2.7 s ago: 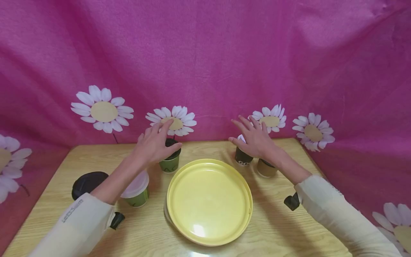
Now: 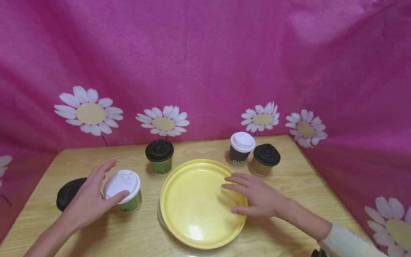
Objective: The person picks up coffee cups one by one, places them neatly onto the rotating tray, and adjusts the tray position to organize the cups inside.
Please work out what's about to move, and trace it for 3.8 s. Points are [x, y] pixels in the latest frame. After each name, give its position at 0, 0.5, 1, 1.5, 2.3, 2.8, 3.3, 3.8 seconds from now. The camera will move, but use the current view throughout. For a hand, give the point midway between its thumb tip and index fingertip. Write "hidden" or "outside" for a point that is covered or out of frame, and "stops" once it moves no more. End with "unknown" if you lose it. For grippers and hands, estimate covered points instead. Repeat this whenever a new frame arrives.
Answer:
left hand: [129, 174] [126, 177] [121, 183] [120, 191] [121, 197] [120, 193] [123, 192] [124, 191]
right hand: [229, 195] [232, 208] [230, 217] [229, 221] [228, 226] stops

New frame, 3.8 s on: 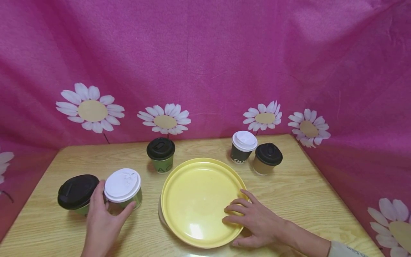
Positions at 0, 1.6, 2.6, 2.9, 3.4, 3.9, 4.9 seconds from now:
green coffee cup with white lid: [125, 190] [127, 187] [160, 181] [165, 179] [177, 188] [182, 199] [186, 205]
left hand: [125, 189] [131, 185] [163, 178] [168, 177] [179, 185] [184, 196] [186, 205]

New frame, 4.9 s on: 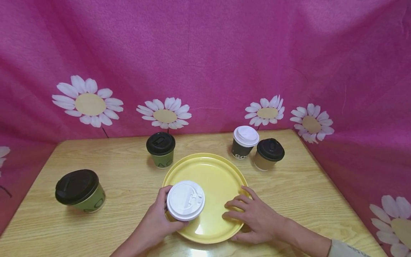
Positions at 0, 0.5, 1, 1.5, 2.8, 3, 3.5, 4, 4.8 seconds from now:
green coffee cup with white lid: [186, 202] [186, 202] [186, 202] [185, 201] [181, 193] [180, 191] [179, 189] stops
left hand: [187, 201] [186, 197] [194, 199] [195, 203] [188, 196] [185, 194] [185, 191] stops

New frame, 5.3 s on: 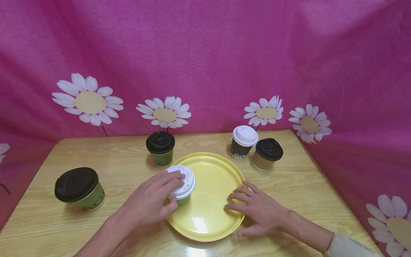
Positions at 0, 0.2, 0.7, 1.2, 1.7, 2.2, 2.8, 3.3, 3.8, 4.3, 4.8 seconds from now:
left hand: [183, 188] [183, 188] [184, 186] [169, 179] [120, 173] [70, 178] [64, 193] [73, 192] [83, 190] [86, 190] [87, 188]

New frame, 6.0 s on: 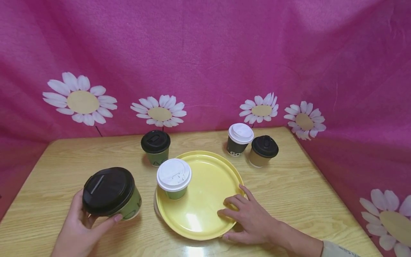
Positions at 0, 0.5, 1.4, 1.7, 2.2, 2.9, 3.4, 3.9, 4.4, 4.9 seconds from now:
large green coffee cup with black lid: [112, 194] [137, 202] [177, 207] [183, 207] [187, 206] [190, 207] stops
left hand: [117, 194] [140, 200] [179, 205] [185, 205] [188, 203] [191, 206] stops

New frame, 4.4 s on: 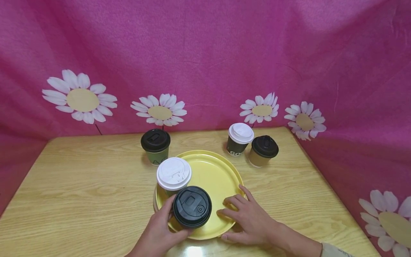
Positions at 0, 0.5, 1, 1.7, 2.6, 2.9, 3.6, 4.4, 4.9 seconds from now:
green coffee cup with white lid: [174, 178] [174, 178] [174, 178] [174, 177] [176, 173] [176, 171] stops
large green coffee cup with black lid: [192, 208] [192, 208] [192, 208] [190, 207] [187, 204] [185, 203] [183, 201] stops
left hand: [192, 207] [192, 208] [172, 206] [204, 209] [201, 207] [199, 206] [196, 204] stops
right hand: [222, 220] [221, 220] [222, 220] [220, 221] [216, 224] [214, 225] [215, 218] [229, 204] [229, 206]

